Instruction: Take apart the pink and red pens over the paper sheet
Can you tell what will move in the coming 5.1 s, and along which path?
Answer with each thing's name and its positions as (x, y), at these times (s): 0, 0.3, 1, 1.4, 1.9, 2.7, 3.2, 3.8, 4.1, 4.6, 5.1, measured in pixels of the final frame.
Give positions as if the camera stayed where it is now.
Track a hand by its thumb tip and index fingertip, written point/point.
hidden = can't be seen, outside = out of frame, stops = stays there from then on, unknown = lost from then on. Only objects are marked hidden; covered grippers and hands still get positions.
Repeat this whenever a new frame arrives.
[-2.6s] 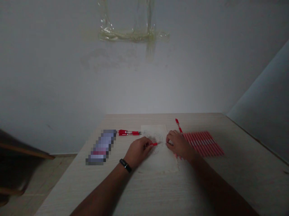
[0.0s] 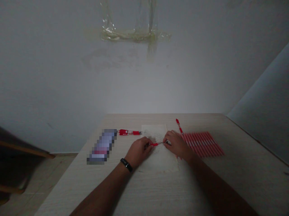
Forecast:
right hand: (165, 144)/(165, 144) (165, 143)/(165, 144) (165, 143)/(164, 142) (165, 143)/(165, 143) (165, 143)/(164, 143) (159, 148)/(160, 148) (159, 149)/(160, 149) (160, 150)/(163, 149) (160, 150)/(162, 148) (160, 144)/(162, 146) (160, 147)/(161, 144)

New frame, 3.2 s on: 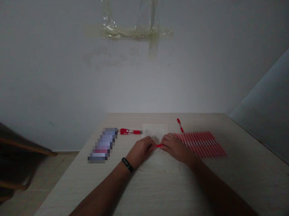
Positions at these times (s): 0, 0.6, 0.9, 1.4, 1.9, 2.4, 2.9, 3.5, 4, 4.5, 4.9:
right hand: (160, 148)/(161, 149) (161, 150)/(164, 149) (161, 149)/(163, 148) (161, 143)/(163, 145) (161, 146)/(161, 143) (162, 144)/(162, 143) (163, 142)/(163, 144) (163, 142)/(163, 144) (162, 144)/(162, 142) (162, 143)/(163, 144) (162, 145)/(163, 143)

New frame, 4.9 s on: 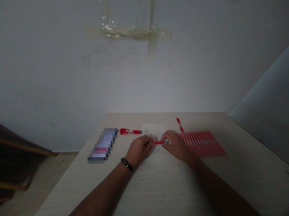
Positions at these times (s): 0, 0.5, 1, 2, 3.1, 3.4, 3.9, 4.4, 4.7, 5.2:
clear pen barrel with red clip: (149, 144) (149, 144) (147, 143) (143, 140) (145, 142) (147, 144) (148, 144) (148, 144) (145, 142) (145, 143)
thin red ink refill: hidden hidden (154, 142) (153, 135) (154, 137) (158, 140) (159, 142) (159, 142) (165, 139) (163, 144)
left hand: (153, 144)/(154, 144) (154, 144)/(154, 144) (150, 145)/(152, 145) (147, 139)/(147, 140) (148, 142)/(148, 141) (150, 145)/(151, 144) (153, 146)/(154, 146) (154, 146)/(155, 145) (147, 143)/(151, 140) (146, 144)/(151, 140)
right hand: (162, 145)/(163, 142) (162, 144)/(163, 143) (164, 142)/(164, 141) (161, 143)/(161, 141) (167, 137)/(165, 134) (163, 142)/(162, 140) (161, 145)/(162, 145) (163, 144)/(163, 145) (170, 140)/(169, 141) (167, 144)/(166, 145)

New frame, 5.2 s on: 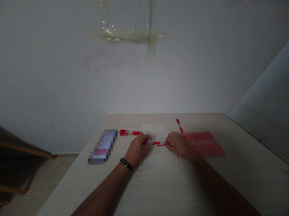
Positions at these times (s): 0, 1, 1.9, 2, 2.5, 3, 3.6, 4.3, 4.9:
clear pen barrel with red clip: (145, 143) (146, 143) (154, 147) (155, 148) (154, 146) (153, 146) stops
left hand: (146, 145)/(151, 140) (148, 145)/(152, 141) (155, 144)/(151, 144) (156, 145)/(152, 144) (156, 148)/(156, 148) (156, 148)/(157, 144) (154, 148)/(156, 140) (153, 147)/(155, 141) (153, 146)/(154, 144)
right hand: (167, 145)/(166, 145) (166, 146)/(166, 146) (159, 153)/(161, 151) (159, 153)/(160, 152) (162, 145)/(162, 143) (161, 147)/(160, 145) (158, 149)/(159, 147) (159, 150)/(160, 148) (159, 149)/(161, 148)

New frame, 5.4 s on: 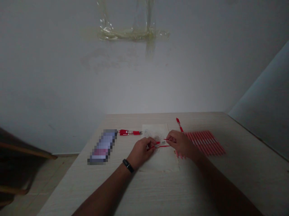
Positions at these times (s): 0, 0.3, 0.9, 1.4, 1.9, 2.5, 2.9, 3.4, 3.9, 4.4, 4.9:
clear pen barrel with red clip: (151, 146) (157, 152) (162, 155) stops
red pen plunger: (168, 139) (169, 139) (166, 143) (163, 145) (161, 146) (162, 148) (168, 147) stops
left hand: (154, 149)/(157, 146) (158, 154)/(163, 152) (163, 156)/(166, 153) (159, 149)/(161, 147) (158, 149)/(158, 149) (157, 150)/(159, 150) (157, 150)/(157, 151) (157, 151)/(157, 152) (157, 149)/(158, 151) (142, 132)/(143, 136) (145, 133)/(141, 141)
right hand: (167, 141)/(168, 142) (169, 141)/(169, 141) (168, 144)/(169, 145) (166, 146)/(166, 146) (163, 148)/(163, 148) (164, 149)/(163, 149) (171, 148)/(170, 149) (172, 150)/(171, 150) (169, 146)/(170, 148) (176, 133)/(177, 136) (177, 131)/(181, 136)

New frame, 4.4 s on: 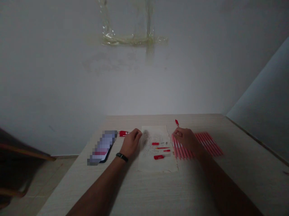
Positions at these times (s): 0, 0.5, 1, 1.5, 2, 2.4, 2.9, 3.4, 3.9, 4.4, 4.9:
red retractable pen: (126, 135) (126, 135) (126, 135) (126, 135) (126, 135) (126, 135) (127, 144) (126, 143) (124, 142) (125, 142) (128, 138)
left hand: (141, 133)/(142, 137) (144, 134)/(141, 142) (146, 135)/(147, 138) (148, 136)/(150, 136) (148, 138)/(150, 139) (144, 137)/(146, 134) (143, 142)/(144, 135) (138, 142)/(139, 138) (130, 138)/(136, 137) (134, 140)/(136, 137) (153, 149)/(154, 149)
right hand: (175, 135)/(175, 137) (176, 132)/(179, 137) (174, 132)/(181, 139) (174, 133)/(179, 139) (172, 134)/(175, 139) (169, 137)/(171, 141) (169, 138)/(171, 143) (168, 139)/(171, 144) (168, 140)/(170, 145) (167, 142)/(169, 146) (168, 148)/(168, 149)

